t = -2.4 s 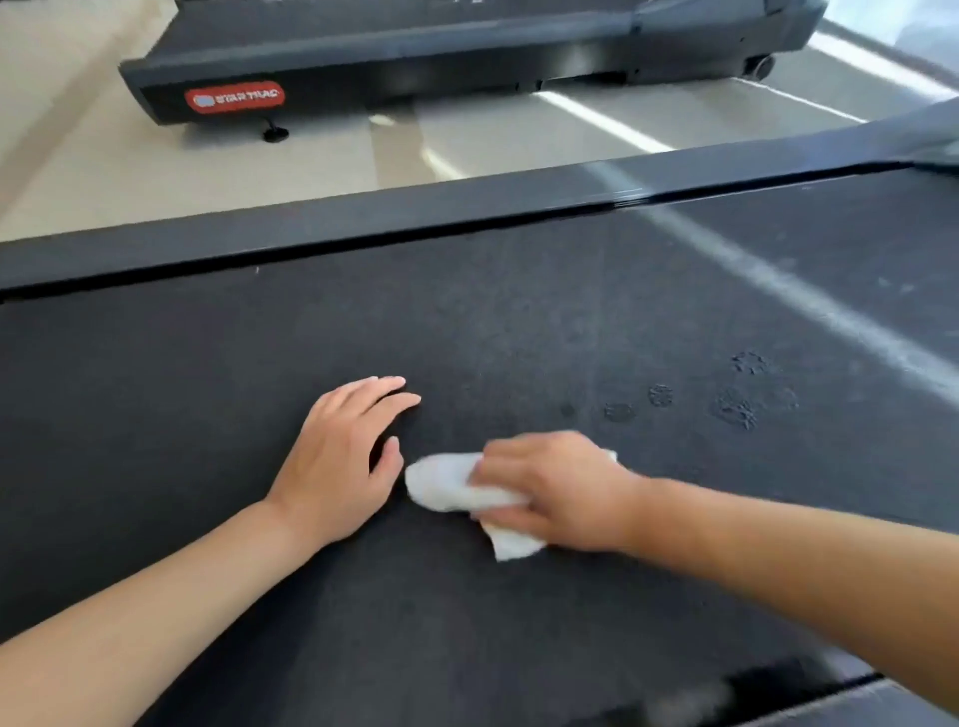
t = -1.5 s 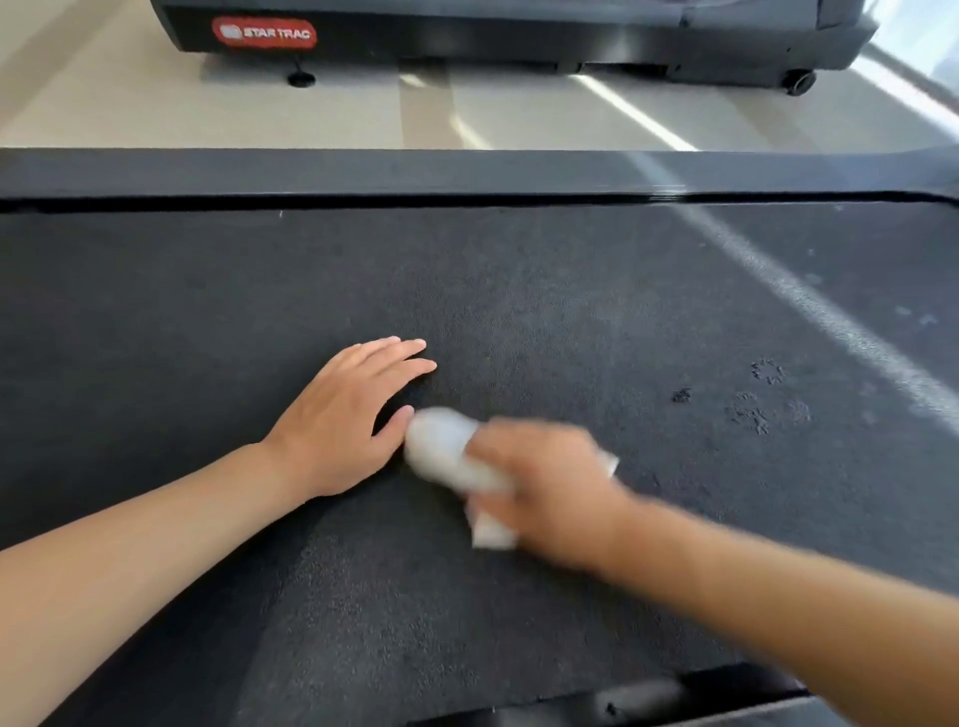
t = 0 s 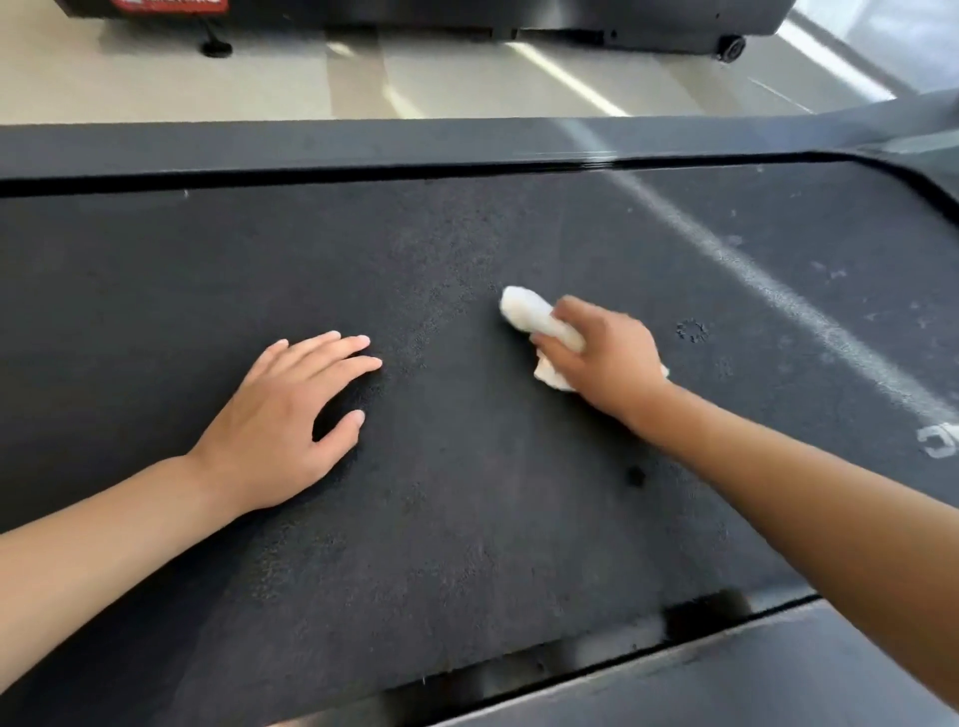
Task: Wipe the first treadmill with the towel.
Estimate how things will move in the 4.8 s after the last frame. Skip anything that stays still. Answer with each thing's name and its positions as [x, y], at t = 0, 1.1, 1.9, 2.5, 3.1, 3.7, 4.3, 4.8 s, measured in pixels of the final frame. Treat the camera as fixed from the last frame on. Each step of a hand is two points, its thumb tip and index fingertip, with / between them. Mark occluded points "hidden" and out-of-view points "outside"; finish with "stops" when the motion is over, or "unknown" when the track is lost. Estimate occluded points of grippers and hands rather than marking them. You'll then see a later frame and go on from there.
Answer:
white towel: [557, 330] [339, 357] [363, 182] [320, 304] [284, 371] [362, 376] [327, 473] [453, 261]
left hand: [357, 415]/[374, 367] [250, 350]/[262, 314] [250, 351]/[262, 317] [244, 351]/[261, 316] [248, 363]/[256, 307] [222, 399]/[249, 352] [231, 409]/[259, 357] [232, 416]/[262, 366]
right hand: [532, 338]/[553, 329] [336, 364]/[339, 356] [348, 187]/[368, 184] [312, 316]/[331, 306] [274, 382]/[300, 366] [354, 386]/[380, 379] [322, 505]/[347, 483] [441, 264]/[465, 265]

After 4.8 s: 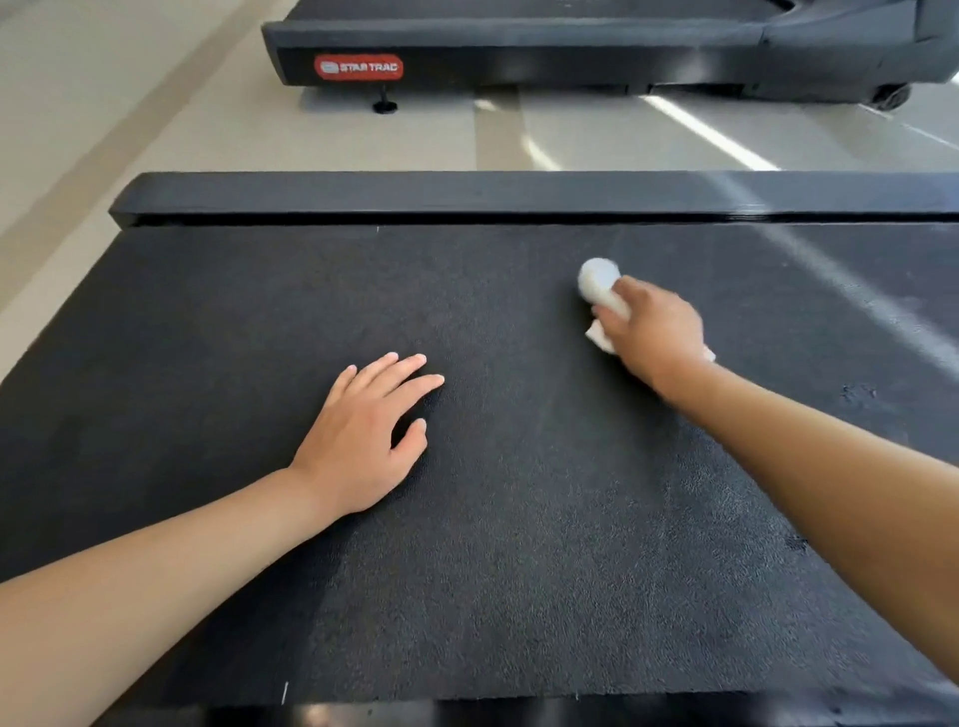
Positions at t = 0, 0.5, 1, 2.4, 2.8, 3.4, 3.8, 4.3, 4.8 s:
white towel: [611, 303] [636, 282] [558, 361] [658, 374] [708, 339] [682, 320] [514, 585] [611, 601] [619, 567]
left hand: [419, 419]/[438, 379] [417, 419]/[436, 381] [416, 419]/[435, 382] [446, 436]/[461, 393] [480, 453]/[503, 413] [482, 451]/[503, 413] [479, 448]/[503, 413] [514, 444]/[530, 407] [564, 443]/[581, 408]
right hand: [600, 305]/[622, 307] [620, 288]/[633, 286] [559, 370]/[561, 360] [648, 377]/[673, 379] [696, 346]/[712, 343] [673, 327]/[687, 325] [537, 610]/[544, 585] [635, 627]/[636, 607] [630, 606]/[646, 578]

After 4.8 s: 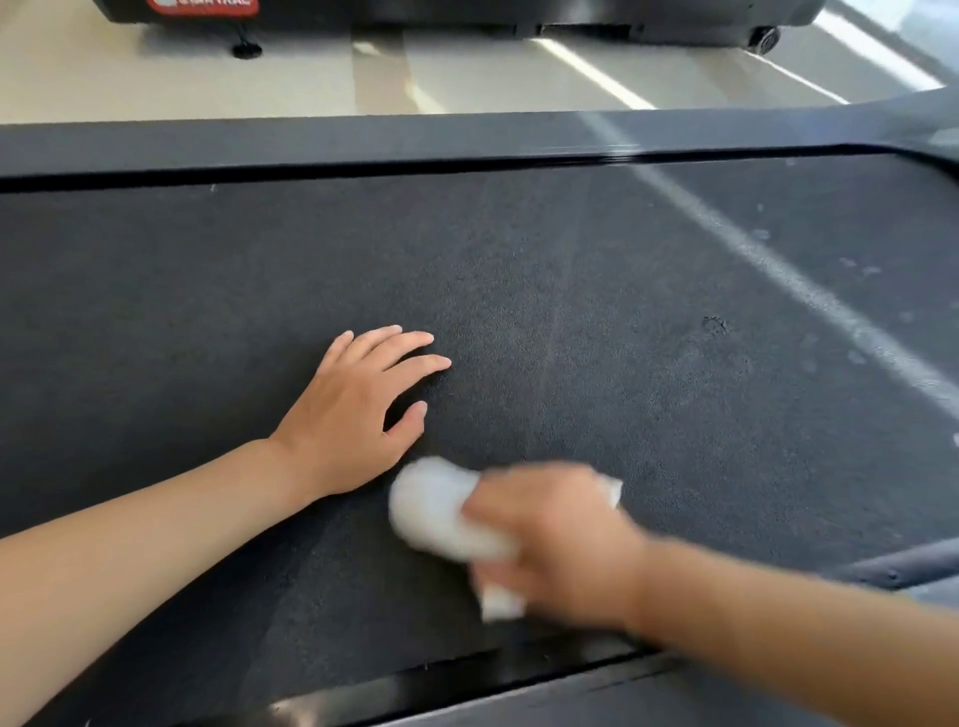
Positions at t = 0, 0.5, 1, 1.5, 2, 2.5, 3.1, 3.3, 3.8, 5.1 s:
white towel: [468, 528] [527, 296] [552, 189] [465, 170] [327, 168] [427, 193] [525, 264] [552, 277] [592, 265] [536, 231]
left hand: [419, 407]/[442, 368] [280, 344]/[291, 308] [260, 339]/[272, 301] [262, 340]/[273, 300] [261, 339]/[272, 300] [252, 341]/[273, 313] [271, 356]/[293, 325] [286, 362]/[312, 325] [350, 388]/[374, 352] [429, 344]/[426, 314]
right hand: [479, 565]/[493, 534] [521, 298]/[535, 299] [539, 198]/[558, 198] [456, 178]/[472, 175] [323, 174]/[335, 173] [424, 206]/[435, 202] [523, 274]/[531, 269] [550, 286]/[568, 276] [581, 274]/[598, 269] [532, 236]/[548, 233]

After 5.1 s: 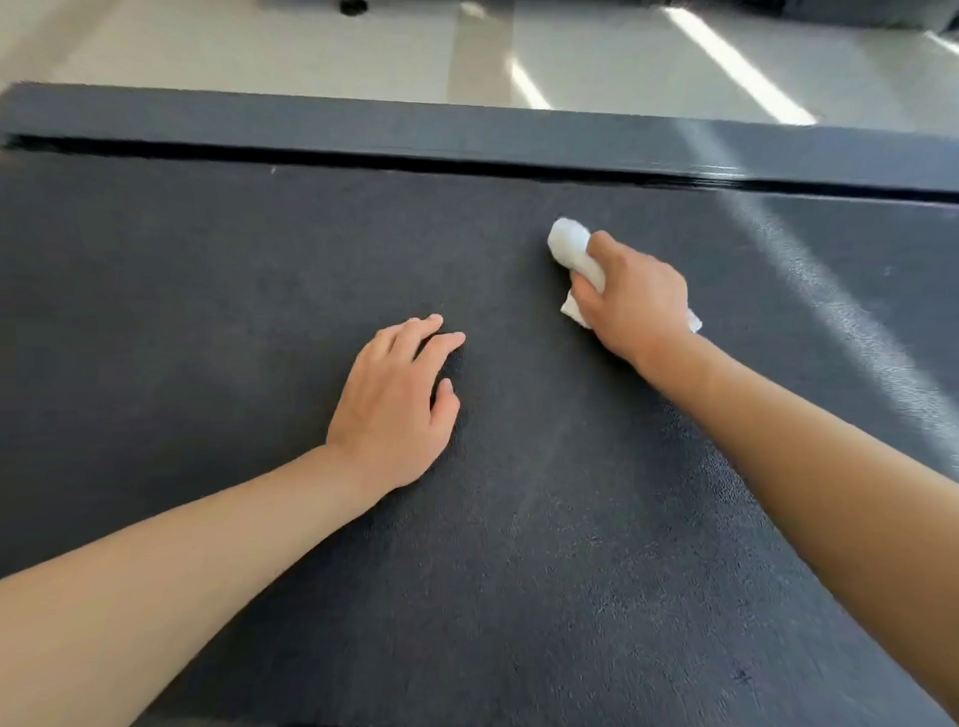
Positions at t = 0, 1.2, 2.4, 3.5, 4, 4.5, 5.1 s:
white towel: [587, 268] [726, 321] [847, 344] [707, 434] [623, 368] [565, 255] [636, 455]
left hand: [439, 381]/[448, 343] [489, 385]/[510, 358] [607, 434]/[618, 398] [600, 347]/[597, 314] [555, 307]/[553, 270] [553, 305]/[552, 275] [542, 309]/[543, 279]
right hand: [582, 273]/[600, 274] [715, 328]/[751, 329] [836, 344]/[858, 340] [708, 456]/[716, 442] [622, 391]/[630, 376] [570, 258]/[577, 253] [650, 480]/[663, 461]

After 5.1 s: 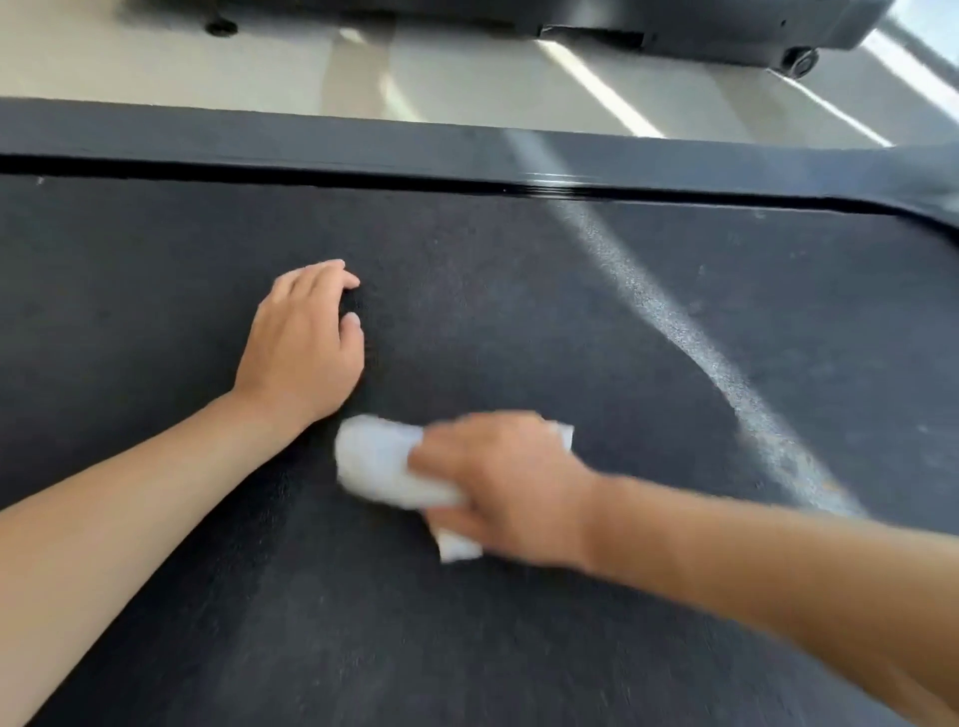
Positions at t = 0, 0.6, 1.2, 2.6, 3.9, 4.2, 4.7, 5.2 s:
white towel: [417, 480] [529, 664] [526, 704] outside [541, 526] [632, 281] [589, 209] [596, 218]
left hand: [343, 323]/[348, 291] [457, 475]/[485, 426] [511, 480]/[538, 439] [515, 501]/[540, 448] [410, 370]/[411, 326] [423, 330]/[423, 292] [413, 321]/[409, 283] [404, 327]/[393, 306]
right hand: [434, 507]/[445, 484] [554, 688]/[559, 657] outside/[571, 696] outside/[796, 711] [544, 538]/[547, 510] [630, 278]/[644, 277] [588, 199]/[595, 214] [596, 223]/[609, 230]

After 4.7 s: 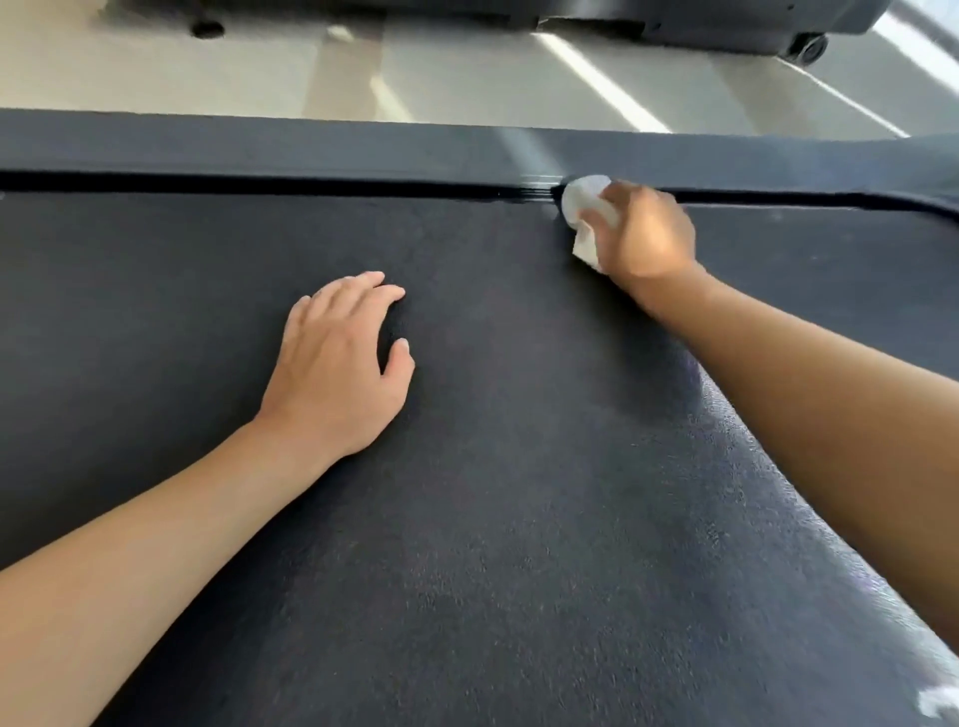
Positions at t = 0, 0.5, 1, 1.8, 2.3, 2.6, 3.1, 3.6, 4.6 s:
white towel: [590, 213] [598, 224] [527, 420] [653, 361] [658, 488] [868, 260] [829, 227] [663, 249] outside
left hand: [399, 342]/[395, 299] [389, 350]/[377, 325] [462, 362]/[478, 326] [493, 386]/[498, 335] [589, 356]/[585, 321] [588, 346]/[590, 311] [585, 346]/[593, 307] [586, 342]/[592, 307] [607, 499]/[611, 433]
right hand: [589, 203]/[597, 218] [598, 229]/[612, 236] [526, 430]/[529, 408] [653, 366]/[667, 351] [660, 502]/[656, 473] [875, 263]/[887, 258] [834, 228]/[847, 222] [670, 251]/[674, 247] outside

